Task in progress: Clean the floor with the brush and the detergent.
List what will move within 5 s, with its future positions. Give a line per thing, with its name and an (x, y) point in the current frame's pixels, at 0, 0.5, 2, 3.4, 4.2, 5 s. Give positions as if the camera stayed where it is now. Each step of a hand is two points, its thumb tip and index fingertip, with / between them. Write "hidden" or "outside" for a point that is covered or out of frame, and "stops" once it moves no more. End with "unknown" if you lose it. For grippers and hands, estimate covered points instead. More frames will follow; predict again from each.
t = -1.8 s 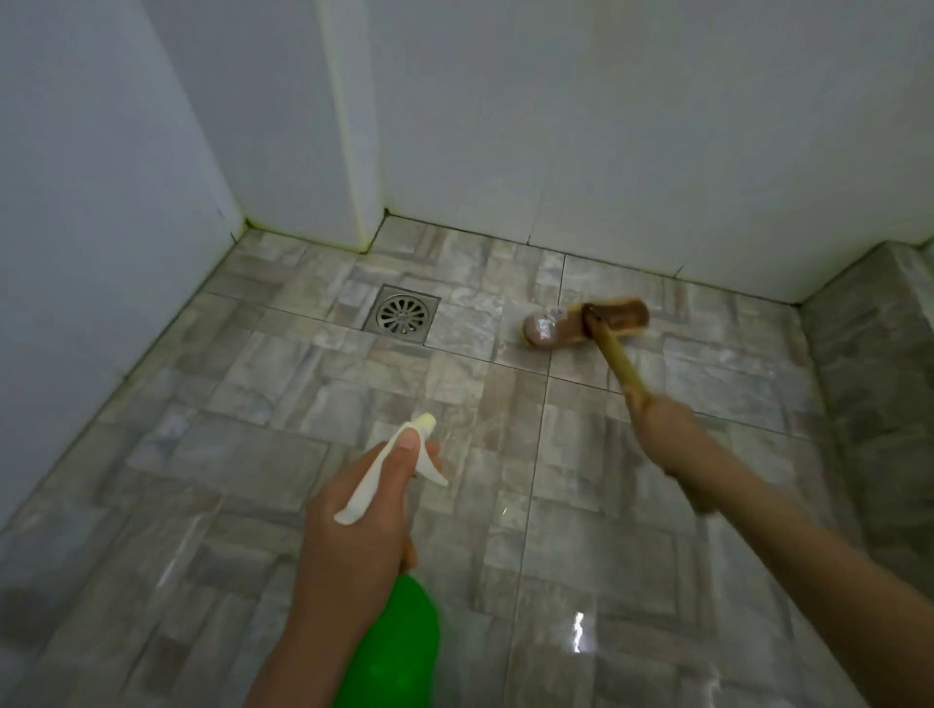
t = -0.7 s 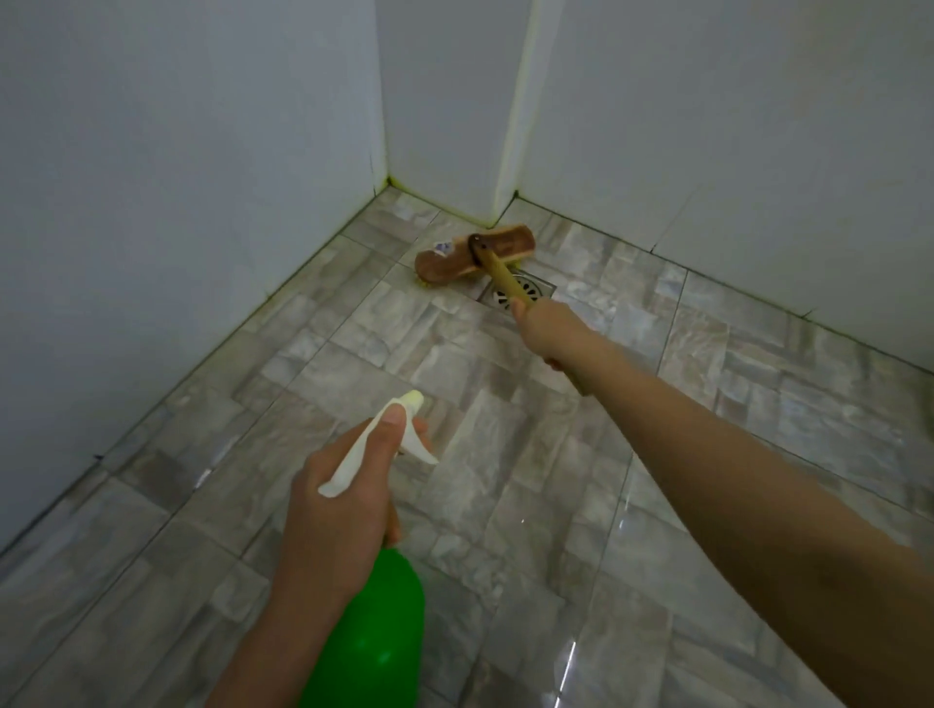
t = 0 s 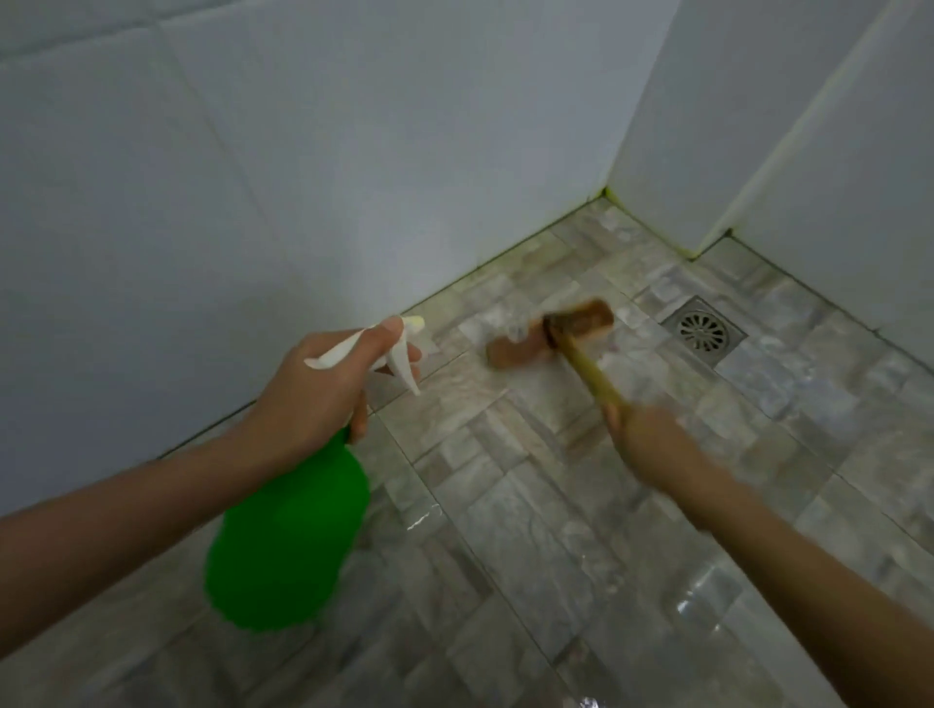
green spray bottle with white trigger: (304, 496) (70, 669) outside outside outside outside
wooden scrub brush with handle: (563, 342) (455, 388) (353, 639) outside outside outside
left hand: (393, 309)/(425, 350) (188, 436)/(260, 462) outside outside outside outside
right hand: (601, 402)/(621, 440) (500, 442)/(530, 483) outside outside outside outside

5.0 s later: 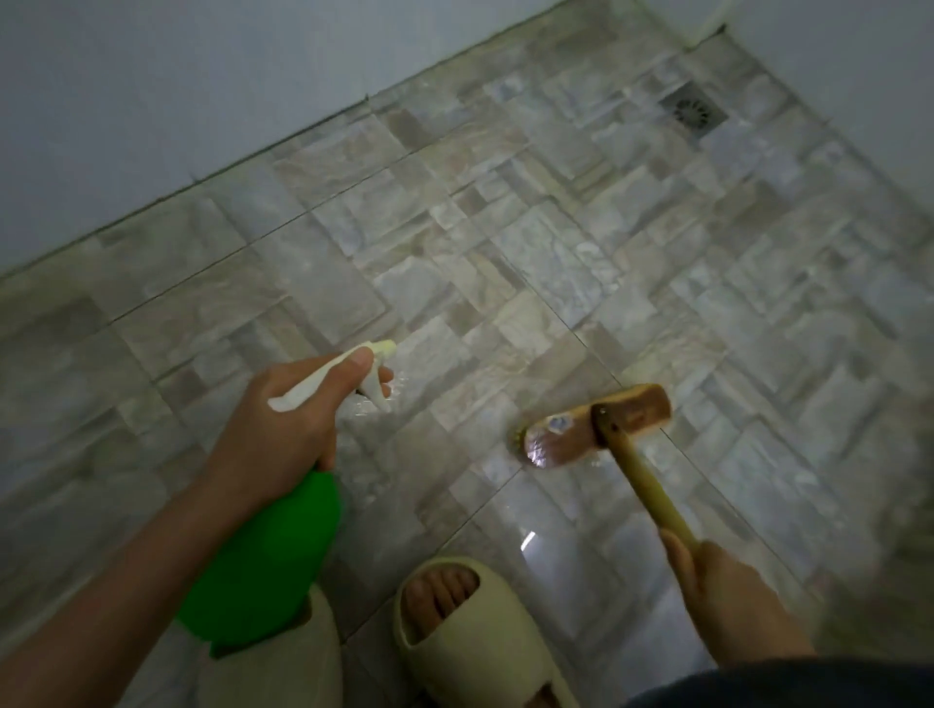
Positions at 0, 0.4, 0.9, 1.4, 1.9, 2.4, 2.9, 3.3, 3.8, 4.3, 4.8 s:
green spray bottle with white trigger: (274, 523) (372, 466) (443, 462) (502, 461) (497, 436) (445, 385) (368, 350) (376, 293) (531, 178) (638, 118) (652, 79)
wooden scrub brush with handle: (613, 438) (680, 513) (702, 630) (779, 679) (795, 605) (704, 434) (665, 290) (659, 219) (698, 108) (729, 97) (731, 126)
left hand: (359, 339)/(395, 362) (487, 320)/(494, 359) (601, 370)/(590, 404) (679, 416)/(649, 448) (661, 367)/(648, 404) (617, 253)/(609, 310) (491, 173)/(505, 232) (498, 131)/(505, 189) (640, 38)/(628, 104) outside/(722, 59) outside/(756, 54)
right hand: (661, 529)/(678, 576) (708, 620)/(699, 672) outside outside outside (724, 512)/(718, 568) (688, 333)/(698, 384) (679, 257)/(689, 304) (709, 147)/(706, 192) (737, 135)/(723, 181) (743, 174)/(736, 218)

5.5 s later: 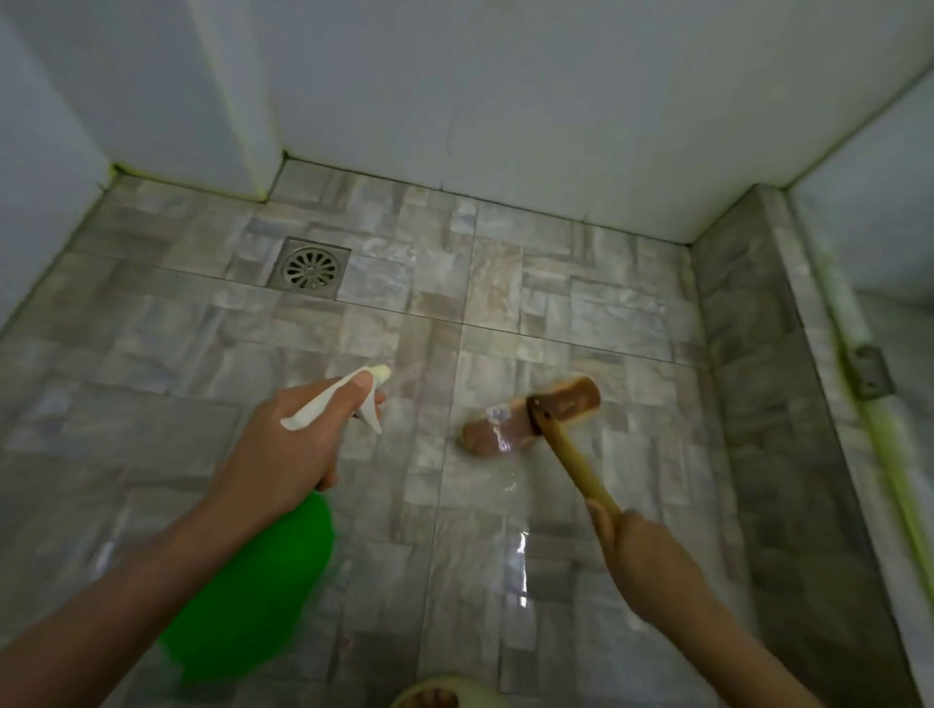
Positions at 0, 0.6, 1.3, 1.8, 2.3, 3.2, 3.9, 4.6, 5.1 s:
green spray bottle with white trigger: (266, 552) (403, 512) (432, 502) (409, 459) (402, 425) (322, 414) (165, 469) outside outside
wooden scrub brush with handle: (549, 425) (667, 400) (690, 437) (683, 347) (678, 278) (529, 260) (369, 270) (223, 227) (180, 266)
left hand: (363, 360)/(390, 381) (556, 388)/(537, 439) (563, 364)/(558, 408) (511, 311)/(520, 353) (473, 275)/(500, 300) (371, 253)/(400, 283) (202, 272)/(249, 297) outside/(31, 372) outside
right hand: (591, 499)/(613, 547) (691, 461)/(692, 519) (720, 515)/(724, 562) (699, 401)/(696, 443) (689, 313)/(691, 349) (545, 307)/(557, 349) (405, 320)/(430, 357) (288, 268)/(327, 305) (248, 268)/(275, 282)

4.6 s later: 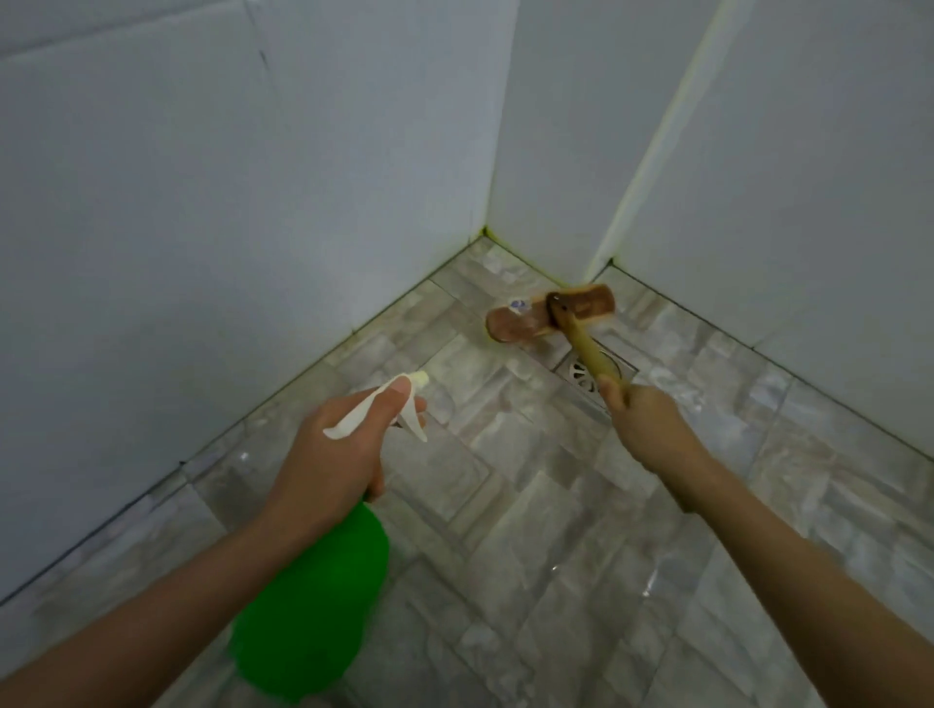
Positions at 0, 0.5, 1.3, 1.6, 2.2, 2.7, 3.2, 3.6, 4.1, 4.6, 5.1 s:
green spray bottle with white trigger: (324, 563) (290, 547) (261, 607) (213, 656) outside outside outside outside outside outside outside
wooden scrub brush with handle: (566, 320) (505, 328) (483, 330) (373, 342) (346, 418) (328, 502) (403, 610) (455, 532) (570, 525) (684, 545) (809, 668)
left hand: (406, 368)/(432, 402) (335, 373)/(383, 403) (320, 418)/(369, 437) (283, 443)/(333, 454) (149, 526)/(228, 524) (79, 610)/(186, 592) (121, 651)/(209, 644) (257, 667)/(319, 655) (427, 618)/(444, 647) (557, 587)/(566, 616) (718, 635)/(701, 664)
right hand: (601, 376)/(618, 424) (562, 358)/(567, 372) (554, 368)/(546, 369) (430, 371)/(455, 402) (407, 457)/(446, 490) (397, 547)/(446, 570) (489, 695)/(531, 696) (520, 625)/(558, 653) (634, 637)/(663, 685) (729, 660)/outside outside

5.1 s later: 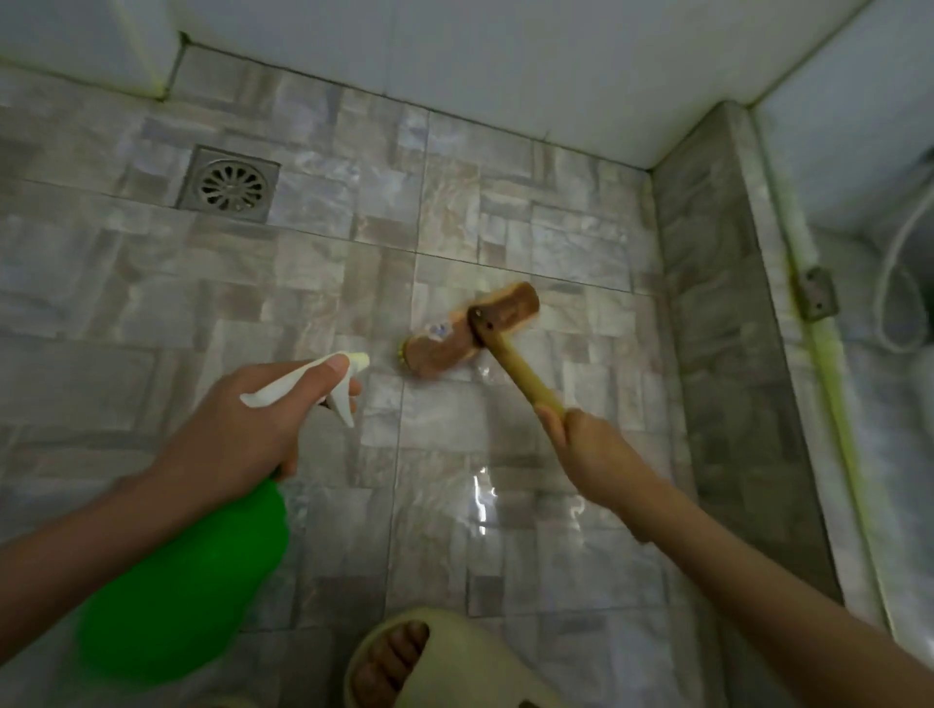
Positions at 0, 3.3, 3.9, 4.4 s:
green spray bottle with white trigger: (207, 543) (206, 365) (302, 203) (263, 226)
wooden scrub brush with handle: (490, 336) (476, 132) (481, 123) (437, 110)
left hand: (329, 345)/(366, 379) (262, 148)/(313, 194) (381, 11)/(382, 89) (324, 21)/(327, 90)
right hand: (541, 408)/(560, 445) (490, 185)/(490, 225) (478, 171)/(467, 201) (428, 170)/(440, 111)

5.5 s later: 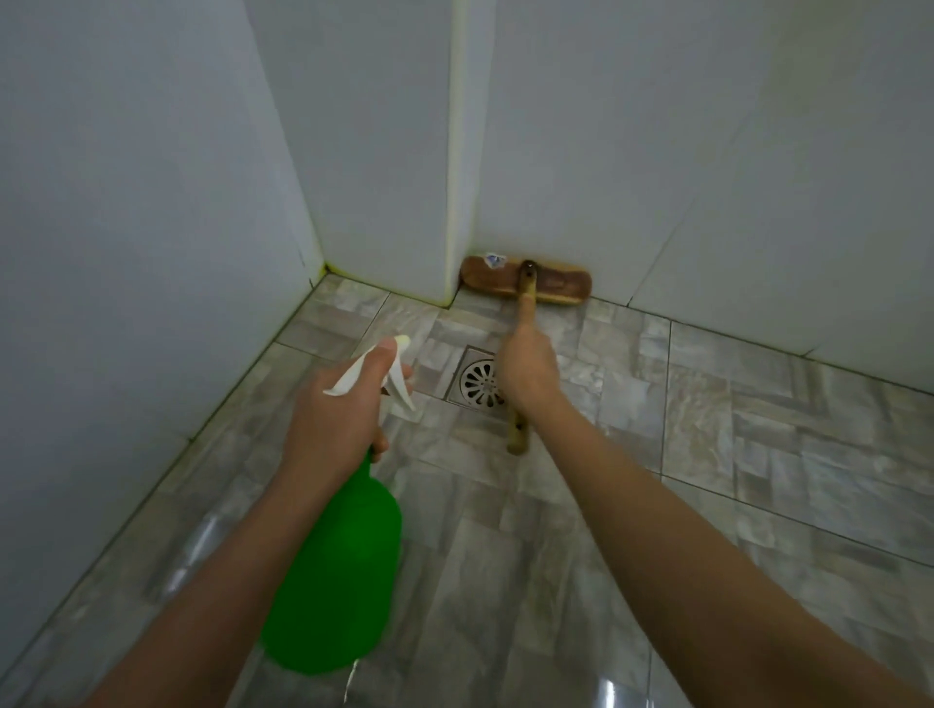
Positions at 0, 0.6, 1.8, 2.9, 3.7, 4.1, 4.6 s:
green spray bottle with white trigger: (341, 533) (448, 525) (646, 628) (466, 641) (320, 665) outside outside
wooden scrub brush with handle: (527, 289) (687, 338) outside (739, 439) (572, 396) (485, 384) (303, 326)
left hand: (384, 334)/(415, 371) (508, 318)/(513, 362) (771, 395)/(775, 439) (548, 401)/(567, 444) (379, 404)/(428, 433) (220, 424)/(278, 445) (40, 475)/(175, 480)
right hand: (521, 342)/(533, 285) (710, 395)/(705, 352) outside (785, 487)/(754, 445) (607, 442)/(578, 389) (523, 432)/(497, 384) (354, 345)/(323, 318)

